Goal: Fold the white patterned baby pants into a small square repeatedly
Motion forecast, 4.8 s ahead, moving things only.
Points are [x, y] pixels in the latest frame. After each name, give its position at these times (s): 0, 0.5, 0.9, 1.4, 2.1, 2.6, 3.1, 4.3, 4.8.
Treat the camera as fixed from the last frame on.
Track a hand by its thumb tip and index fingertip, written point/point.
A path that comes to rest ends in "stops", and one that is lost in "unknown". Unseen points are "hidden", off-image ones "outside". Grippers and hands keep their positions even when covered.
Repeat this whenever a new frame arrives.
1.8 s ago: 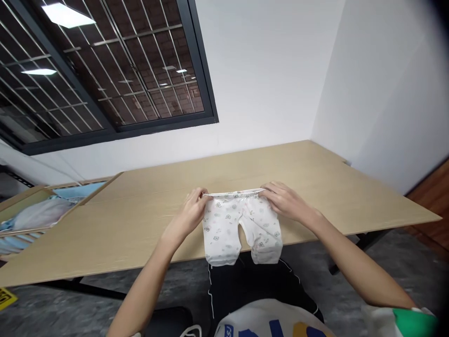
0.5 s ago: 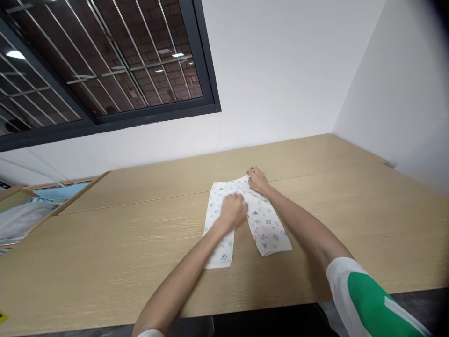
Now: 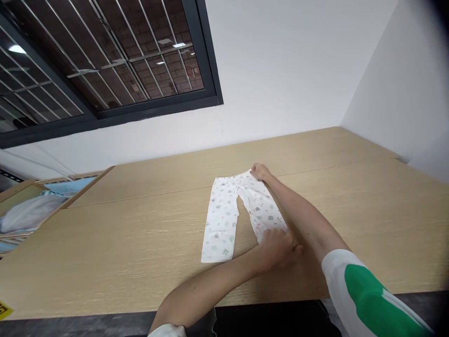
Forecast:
white patterned baby pants: [242, 206] [241, 205] [229, 218] [224, 222] [224, 219] [224, 219] [224, 219] [235, 226] [234, 228]
left hand: [303, 248]/[288, 246] [282, 240]/[276, 254] [225, 253]/[224, 273] [211, 267]/[211, 258] [228, 280]/[227, 254] [229, 280]/[227, 255] [235, 285]/[232, 260] [250, 268]/[245, 248] [261, 274]/[247, 256]
right hand: [251, 172]/[252, 172] [249, 168]/[248, 164] [227, 171]/[225, 165] [197, 194]/[197, 188] [214, 234]/[201, 225] [220, 189]/[214, 183] [219, 214]/[215, 208] [232, 204]/[230, 202] [224, 275]/[204, 266]

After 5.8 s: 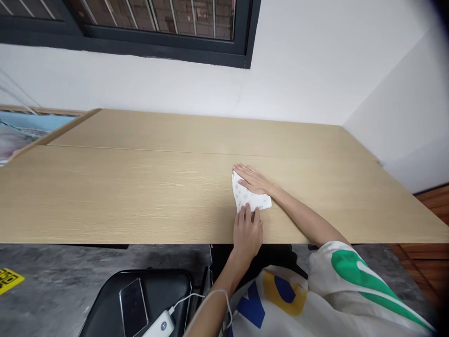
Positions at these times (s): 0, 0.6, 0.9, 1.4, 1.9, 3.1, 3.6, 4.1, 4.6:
white patterned baby pants: [248, 194] [252, 189] [261, 205] [258, 199] [261, 196] [262, 191] stops
left hand: [258, 222]/[258, 207] [244, 209]/[245, 208] [253, 224]/[250, 217] [246, 204]/[242, 195] [256, 202]/[252, 187] [253, 199]/[250, 193] [270, 214]/[263, 200] [272, 215]/[267, 204] [259, 203]/[249, 198]
right hand: [239, 180]/[233, 168] [262, 221]/[253, 199] [273, 220]/[266, 215] [267, 190]/[265, 188] [259, 200]/[252, 185] [272, 187]/[268, 183] [265, 178]/[261, 168] [257, 194]/[248, 185] [267, 183]/[263, 171]

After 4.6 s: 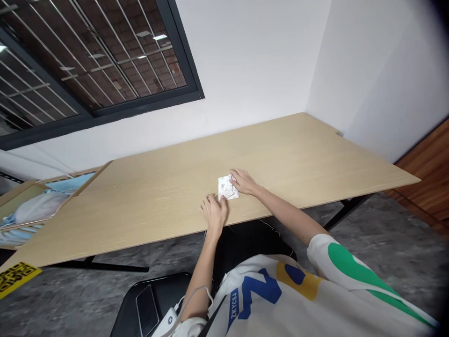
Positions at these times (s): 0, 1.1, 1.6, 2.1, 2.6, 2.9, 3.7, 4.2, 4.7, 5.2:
white patterned baby pants: [227, 186] [357, 250] [328, 237] [299, 225] [248, 217] [232, 197] [228, 179] [226, 177] [223, 174] [210, 183]
left hand: [223, 197]/[218, 195] [367, 274]/[347, 239] [329, 228]/[336, 226] [257, 203]/[264, 205] [198, 187]/[211, 187] [200, 180]/[207, 179] [212, 166]/[211, 163] [268, 201]/[258, 201] [248, 195]/[246, 202] [204, 204]/[203, 216]
right hand: [230, 180]/[228, 171] [354, 216]/[355, 217] [329, 230]/[324, 208] [336, 209]/[348, 207] [290, 185]/[276, 187] [258, 174]/[248, 177] [238, 157]/[234, 159] [238, 153]/[235, 153] [235, 151]/[235, 150] [212, 153]/[212, 150]

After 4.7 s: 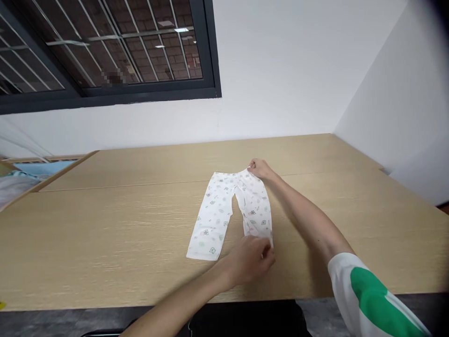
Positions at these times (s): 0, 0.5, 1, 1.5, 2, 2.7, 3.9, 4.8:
white patterned baby pants: [235, 204] [215, 218] [215, 216] [215, 216] [215, 216] [215, 216] [248, 298] [234, 254]
left hand: [271, 251]/[267, 262] [203, 254]/[198, 273] [201, 266]/[195, 255] [218, 277]/[213, 263] [218, 276]/[214, 254] [220, 277]/[217, 255] outside [248, 298]/[236, 267]
right hand: [250, 170]/[250, 168] [221, 167]/[221, 163] [191, 192]/[190, 187] [192, 265]/[178, 252] [210, 197]/[204, 189] [214, 187]/[206, 176] outside [230, 221]/[226, 207]

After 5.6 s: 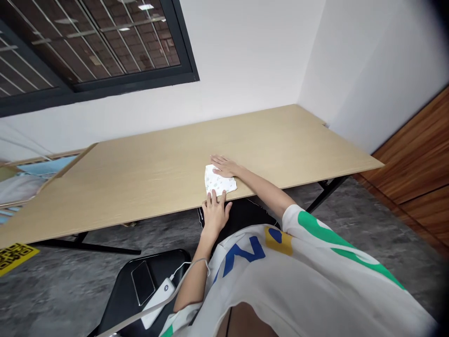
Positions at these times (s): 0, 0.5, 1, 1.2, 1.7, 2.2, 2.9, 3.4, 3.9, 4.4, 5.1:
white patterned baby pants: [219, 181] [223, 185] [223, 185] [221, 181] [218, 179] [219, 180] [221, 179] [224, 178] [223, 174] [223, 178] [277, 197]
left hand: [230, 204]/[224, 192] [216, 202]/[220, 200] [220, 201]/[218, 196] [214, 190]/[213, 194] [213, 188]/[209, 180] [213, 189]/[215, 178] [219, 189]/[213, 177] [224, 188]/[214, 182] [234, 197]/[229, 191] [226, 191]/[223, 185] [272, 205]/[266, 201]
right hand: [213, 171]/[209, 162] [238, 205]/[227, 187] [236, 187]/[234, 185] [230, 177]/[233, 178] [225, 174]/[224, 165] [220, 184]/[220, 171] [231, 181]/[222, 169] [221, 164]/[221, 154] [213, 189]/[207, 186] [224, 171]/[219, 164] [277, 184]/[278, 183]

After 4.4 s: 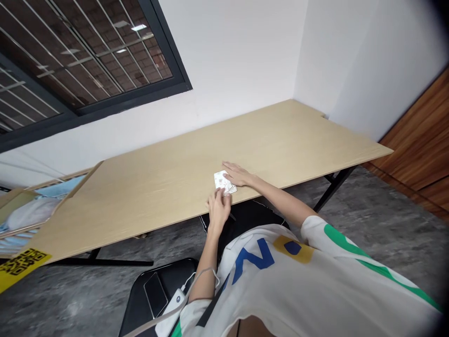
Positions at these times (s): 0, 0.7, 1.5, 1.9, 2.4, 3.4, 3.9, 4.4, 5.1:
white patterned baby pants: [224, 183] [279, 197] [316, 188] [300, 191] [250, 198] [224, 178] [223, 178] [222, 178] [209, 190]
left hand: [228, 195]/[225, 189] [275, 206]/[268, 202] [309, 189]/[317, 182] [294, 191]/[301, 184] [211, 179]/[217, 179] [212, 167]/[206, 160] [259, 200]/[250, 197] [253, 199]/[251, 202] [204, 218]/[204, 228]
right hand: [224, 175]/[218, 169] [278, 184]/[279, 182] [319, 194]/[323, 169] [302, 193]/[302, 171] [296, 177]/[287, 177] [234, 158]/[229, 156] [235, 154]/[232, 153] [230, 150]/[230, 145] [199, 161]/[198, 156]

